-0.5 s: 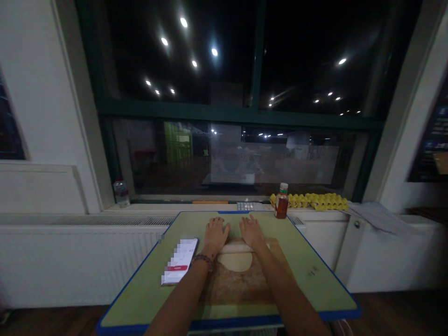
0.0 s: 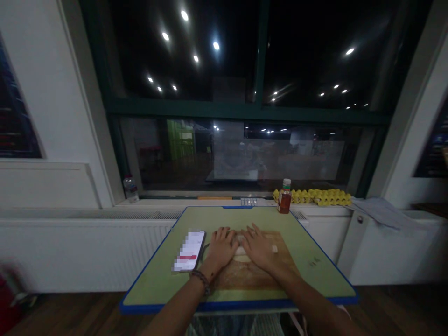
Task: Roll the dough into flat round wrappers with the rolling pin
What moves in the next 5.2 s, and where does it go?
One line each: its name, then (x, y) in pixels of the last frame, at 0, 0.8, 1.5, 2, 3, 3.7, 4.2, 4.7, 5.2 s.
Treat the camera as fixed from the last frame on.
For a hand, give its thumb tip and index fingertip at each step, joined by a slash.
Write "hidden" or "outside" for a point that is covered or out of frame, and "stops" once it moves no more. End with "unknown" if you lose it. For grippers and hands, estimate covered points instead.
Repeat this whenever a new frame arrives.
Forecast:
wooden rolling pin: (242, 250) (266, 213) (251, 215) stops
left hand: (235, 239)/(235, 233) (235, 248)/(230, 235) (242, 248)/(234, 234) (240, 242)/(240, 237) (238, 234)/(240, 237) (240, 234)/(241, 238) (238, 233)/(240, 236) stops
right hand: (244, 239)/(241, 232) (268, 220)/(262, 221) (257, 228)/(254, 230) stops

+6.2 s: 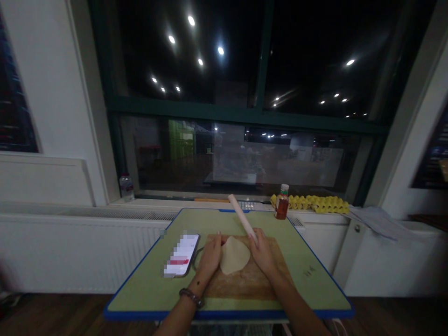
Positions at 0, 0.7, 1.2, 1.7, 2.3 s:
wooden rolling pin: (245, 222) (244, 222) (244, 222) (243, 222) (233, 240)
left hand: (220, 233)/(229, 244) (223, 238)/(226, 240) (219, 239)/(223, 237) (221, 248)/(228, 241) (238, 267)/(247, 252)
right hand: (252, 236)/(249, 235) (251, 236)/(248, 235) (251, 236)/(248, 235) (251, 237)/(248, 235) (243, 246)/(241, 242)

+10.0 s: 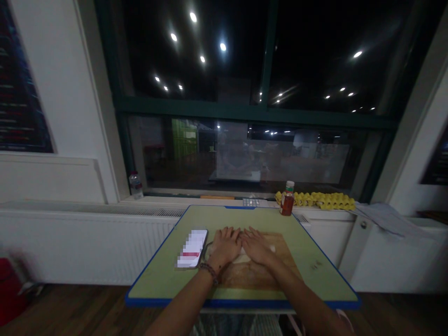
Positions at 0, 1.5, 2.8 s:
left hand: (238, 239)/(239, 231) (236, 244)/(239, 227) (240, 253)/(243, 234)
right hand: (244, 243)/(238, 237) (242, 242)/(238, 237) (248, 244)/(247, 234)

